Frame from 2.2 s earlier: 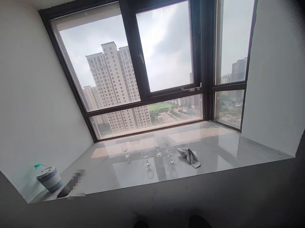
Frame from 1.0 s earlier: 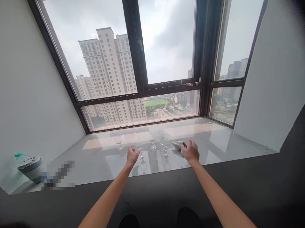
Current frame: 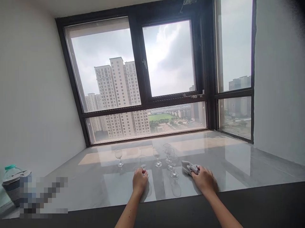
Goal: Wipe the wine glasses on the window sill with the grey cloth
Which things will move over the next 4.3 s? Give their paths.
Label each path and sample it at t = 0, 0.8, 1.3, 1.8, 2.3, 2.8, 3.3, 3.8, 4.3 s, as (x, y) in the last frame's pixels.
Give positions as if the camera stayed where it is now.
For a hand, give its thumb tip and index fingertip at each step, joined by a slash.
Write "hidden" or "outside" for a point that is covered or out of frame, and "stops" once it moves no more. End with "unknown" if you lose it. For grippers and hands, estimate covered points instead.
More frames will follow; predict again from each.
grey cloth: (191, 168) (193, 169) (166, 168) (153, 165) (198, 158) (194, 161) stops
clear wine glass: (143, 165) (144, 165) (147, 165) (145, 163) (150, 165) (150, 165) (156, 165) (159, 161) (159, 162)
left hand: (145, 171)/(145, 174) (146, 173)/(147, 175) (148, 172)/(150, 170) (149, 173)/(151, 169) (151, 171)/(151, 172) (152, 171)/(151, 174) (158, 171)/(157, 173) (162, 169)/(159, 167) (160, 168)/(159, 168)
right hand: (194, 171)/(197, 169) (195, 172)/(197, 170) (172, 172)/(169, 166) (154, 166)/(154, 164) (197, 161)/(199, 157) (199, 164)/(197, 160) stops

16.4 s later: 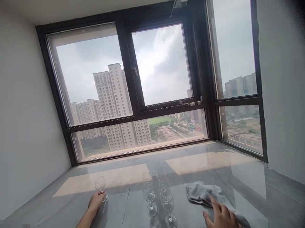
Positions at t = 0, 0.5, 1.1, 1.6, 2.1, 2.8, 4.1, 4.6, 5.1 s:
grey cloth: (210, 196) (210, 196) (210, 196) (210, 196) (201, 210) stops
clear wine glass: (102, 189) (108, 203) (117, 212) (117, 210) (117, 213) (117, 211) stops
left hand: (107, 191)/(105, 194) (115, 207)/(114, 210) (120, 222)/(120, 222) (120, 222)/(120, 222) (120, 224)/(120, 225) (121, 223)/(121, 224) stops
right hand: (209, 209)/(211, 198) (209, 211)/(211, 204) (208, 209)/(214, 202) (207, 210)/(214, 198) (200, 211)/(208, 204) (209, 211)/(210, 205) (209, 211)/(208, 208) stops

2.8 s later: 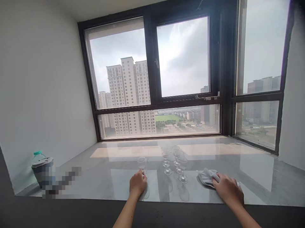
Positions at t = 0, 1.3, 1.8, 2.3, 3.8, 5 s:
grey cloth: (210, 179) (208, 178) (208, 177) (208, 178) (146, 169) (205, 166)
right hand: (214, 177)/(216, 175) (214, 177)/(214, 176) (214, 177)/(214, 176) (213, 177)/(213, 176) (147, 166)/(148, 168) (205, 166)/(206, 166)

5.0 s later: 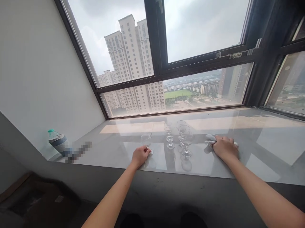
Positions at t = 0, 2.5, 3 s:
clear wine glass: (148, 144) (172, 146) (172, 146)
left hand: (150, 150)/(148, 154) (106, 156)/(107, 155) (158, 158)/(159, 151)

